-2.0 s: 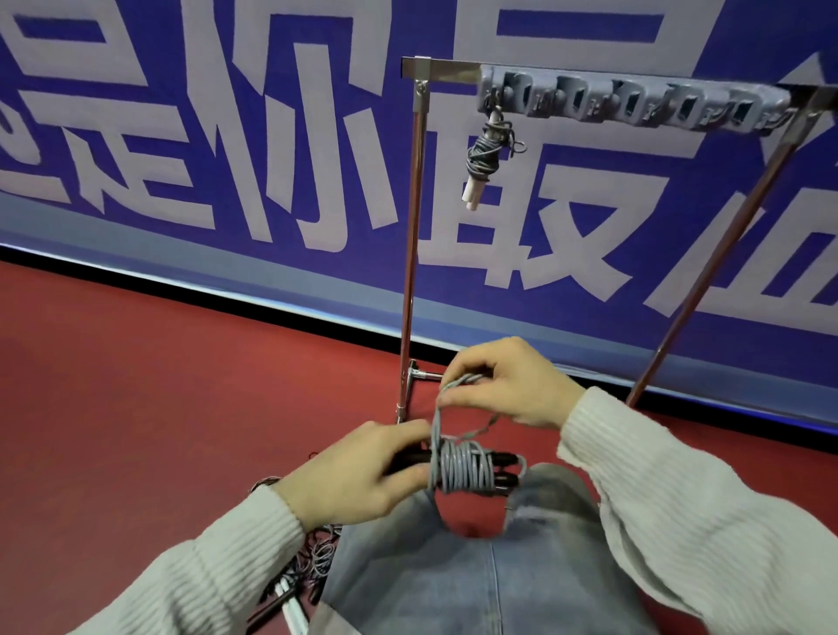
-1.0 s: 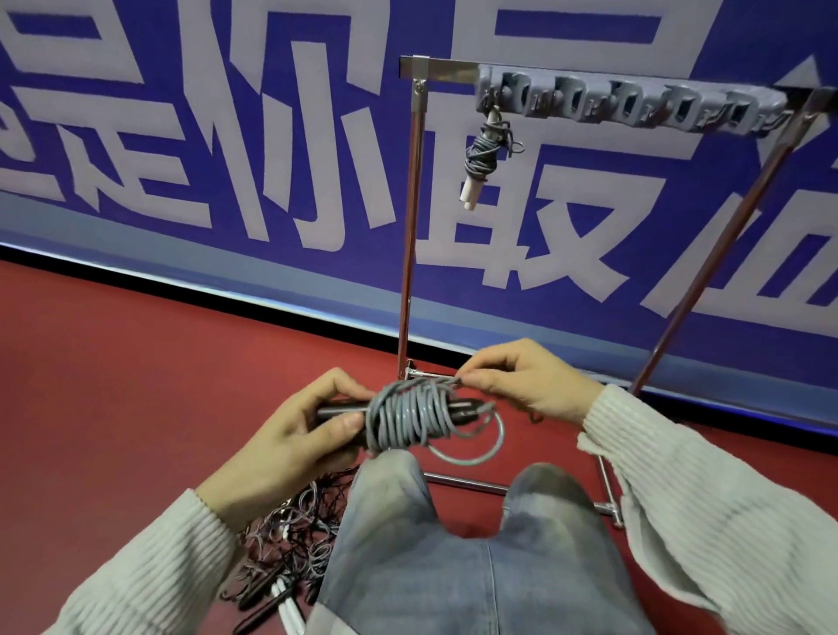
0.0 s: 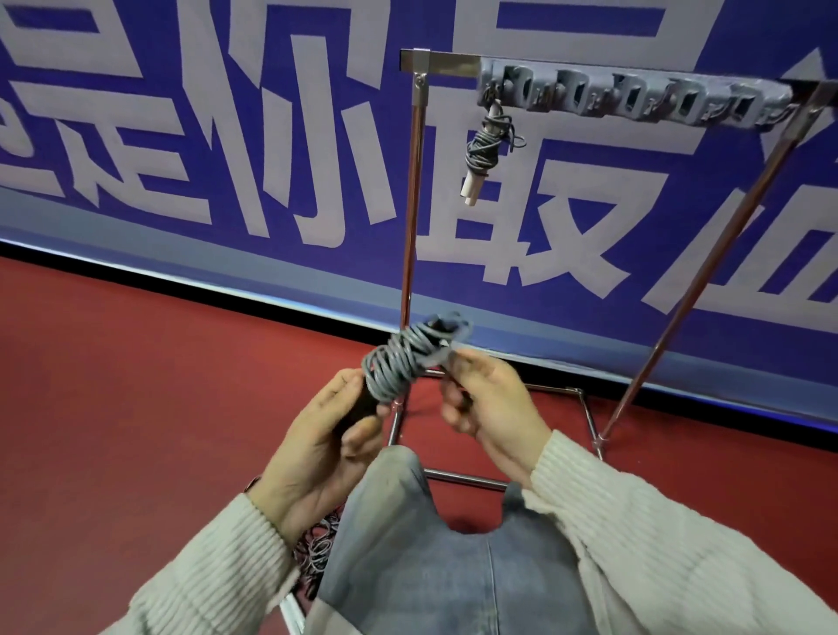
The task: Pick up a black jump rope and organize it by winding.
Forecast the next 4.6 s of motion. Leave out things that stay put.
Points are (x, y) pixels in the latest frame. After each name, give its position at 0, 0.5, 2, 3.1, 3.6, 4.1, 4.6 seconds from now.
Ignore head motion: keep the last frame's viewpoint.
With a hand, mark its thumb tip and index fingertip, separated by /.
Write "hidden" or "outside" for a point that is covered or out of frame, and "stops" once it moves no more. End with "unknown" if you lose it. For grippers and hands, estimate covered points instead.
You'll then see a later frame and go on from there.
gray-corded jump rope with black handles: (397, 365) (424, 370) (423, 355) (425, 370) (425, 381) (421, 390) (424, 410)
left hand: (366, 377)/(369, 390) (417, 411)/(395, 334) (414, 377)/(428, 333) (412, 389)/(422, 359) (422, 402)/(427, 389) (426, 401)/(438, 385) (434, 418)/(442, 391)
right hand: (439, 359)/(436, 371) (449, 358)/(426, 358) (420, 363)/(426, 357) (434, 379)/(451, 357) (431, 394)/(429, 393) (434, 384)/(431, 389) (443, 393)/(436, 396)

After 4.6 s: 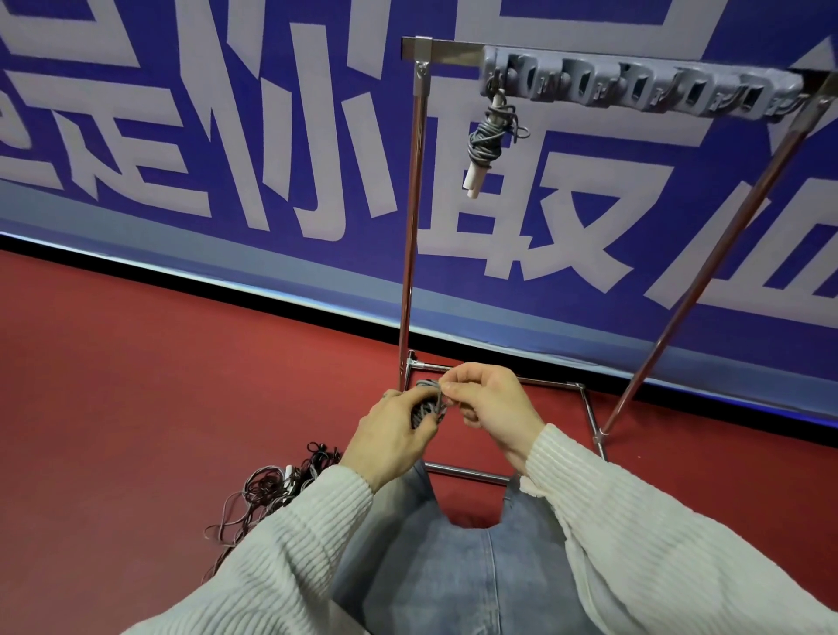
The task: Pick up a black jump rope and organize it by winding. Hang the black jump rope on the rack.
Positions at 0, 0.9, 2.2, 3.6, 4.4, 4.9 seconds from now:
gray-corded jump rope with black handles: (426, 405) (474, 259) (527, 142) (527, 175) (534, 161) (541, 135)
left hand: (435, 412)/(444, 385) (486, 240)/(485, 229) (548, 71)/(563, 96) (518, 141)/(499, 171) (523, 100)/(526, 95) (537, 56)/(534, 48)
right hand: (445, 387)/(437, 391) (509, 197)/(495, 182) (552, 80)/(559, 84) (558, 154)/(558, 153) (554, 84)/(553, 89) (554, 50)/(549, 50)

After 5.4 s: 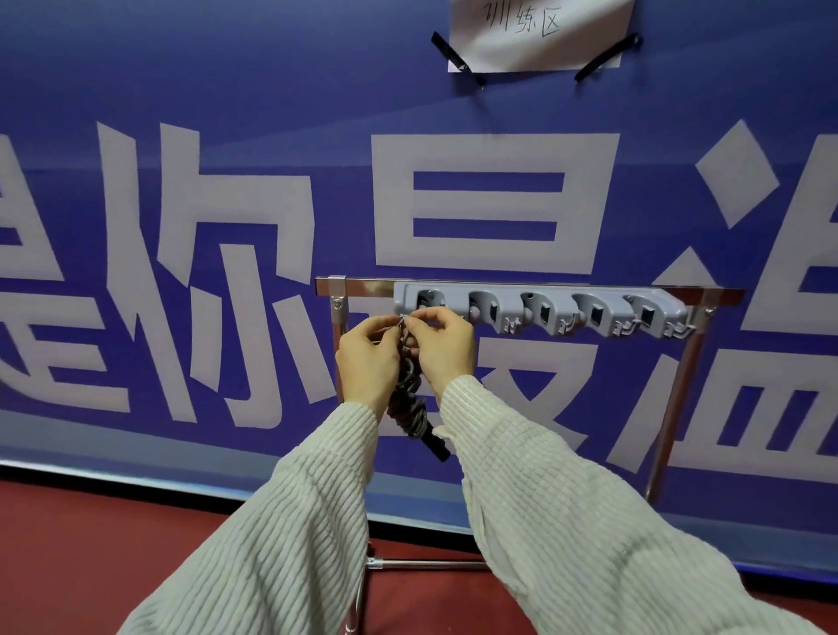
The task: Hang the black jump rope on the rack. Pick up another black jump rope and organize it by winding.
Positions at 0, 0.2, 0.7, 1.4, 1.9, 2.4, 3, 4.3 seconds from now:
gray-corded jump rope with black handles: (410, 399) (409, 407) (403, 399) (399, 414) stops
left hand: (392, 326)/(400, 316) (397, 342)/(400, 328) (358, 380)/(367, 369) outside outside outside outside outside
right hand: (412, 319)/(411, 316) (420, 340)/(416, 333) (400, 375)/(393, 377) outside outside outside outside (47, 631)/(114, 632)

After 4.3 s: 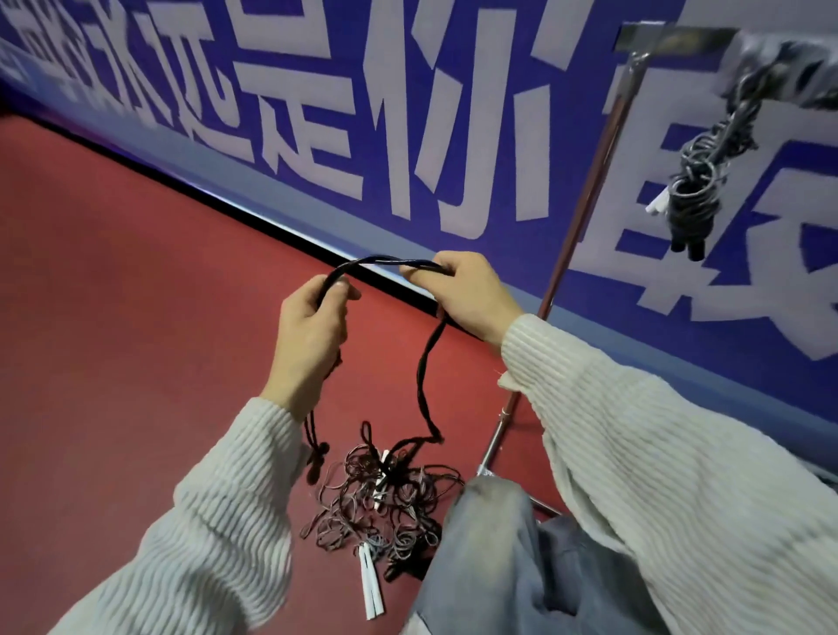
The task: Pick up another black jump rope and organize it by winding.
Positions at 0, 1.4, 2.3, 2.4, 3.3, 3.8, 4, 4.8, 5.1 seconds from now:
all-black jump rope: (382, 262) (462, 387) (446, 351) (456, 356) (459, 329) (488, 318) (501, 282) (721, 490) (787, 432)
left hand: (343, 283)/(358, 300) (474, 437)/(479, 434) (464, 371)/(473, 359) (471, 386)/(488, 373) (462, 366)/(461, 371) (485, 320)/(486, 311) (498, 282)/(508, 295) (687, 496)/(683, 452) (761, 449)/(752, 452)
right hand: (400, 264)/(436, 284) (549, 174)/(535, 213) (443, 394)/(456, 304) (448, 375)/(444, 336) (505, 315)/(491, 333) (515, 352)/(520, 359) (584, 349)/(578, 361) (704, 416)/(691, 418) (730, 422)/(744, 449)

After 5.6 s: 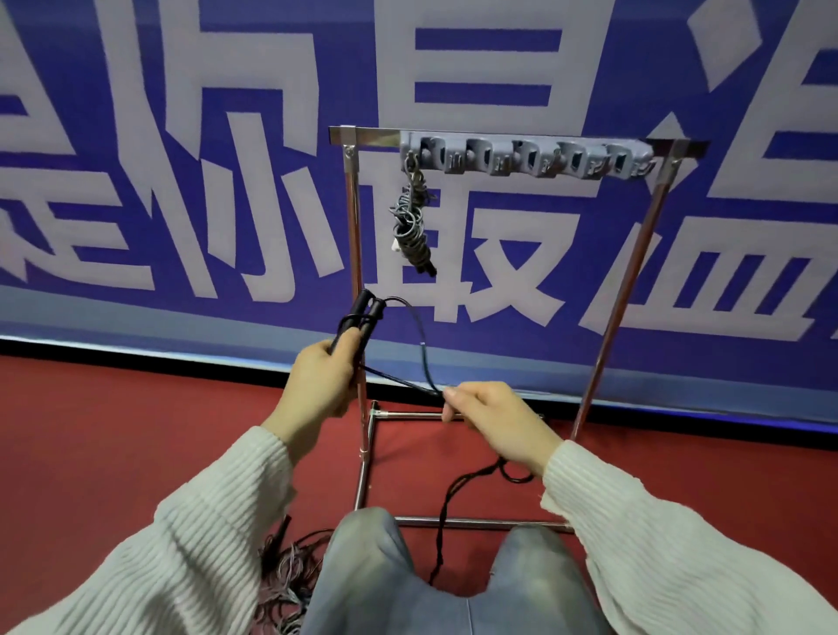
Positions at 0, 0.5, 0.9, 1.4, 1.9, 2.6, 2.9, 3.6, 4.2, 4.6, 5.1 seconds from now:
all-black jump rope: (357, 330) (450, 430) (401, 300) (435, 384) (336, 304) (447, 450) (388, 347) (405, 378) (356, 313) (427, 423) (402, 393)
left hand: (352, 330)/(353, 358) (432, 446)/(429, 424) (393, 313)/(386, 314) (413, 393)/(418, 394) (325, 301)/(331, 302) (434, 452)/(459, 440) (373, 356)/(370, 356) (392, 383)/(405, 385) (342, 317)/(364, 323) (421, 429)/(418, 420) (388, 391)/(406, 393)
right hand: (449, 383)/(449, 423) (439, 333)/(456, 351) (418, 408)/(429, 412) (435, 374)/(439, 385) (424, 394)/(436, 409) (434, 362)/(430, 370) (417, 399)/(416, 434) (416, 383)/(423, 406) (430, 358)/(411, 383) (416, 387)/(424, 397) (414, 386)/(424, 428)

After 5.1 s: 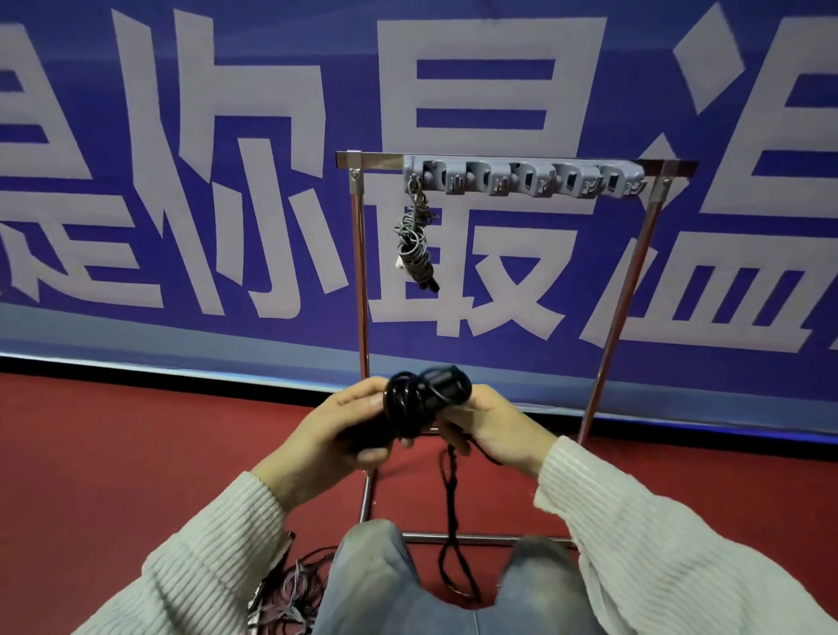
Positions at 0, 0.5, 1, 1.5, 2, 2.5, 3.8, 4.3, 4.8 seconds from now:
all-black jump rope: (409, 403) (358, 326) (346, 335) (418, 421) (368, 348) (351, 346) (358, 355) (392, 417) (389, 396)
left hand: (396, 401)/(412, 404) (342, 332)/(362, 333) (334, 337)/(344, 340) (408, 414)/(404, 415) (357, 348)/(369, 351) (338, 350)/(348, 353) (351, 367)/(374, 364) (388, 419)/(374, 414) (381, 404)/(393, 402)
right hand: (420, 396)/(430, 437) (424, 391)/(407, 391) (416, 405)/(406, 425) (431, 395)/(450, 413) (428, 453)/(449, 444) (436, 421)/(429, 407) (474, 394)/(436, 422) (450, 408)/(454, 420) (435, 414)/(424, 439)

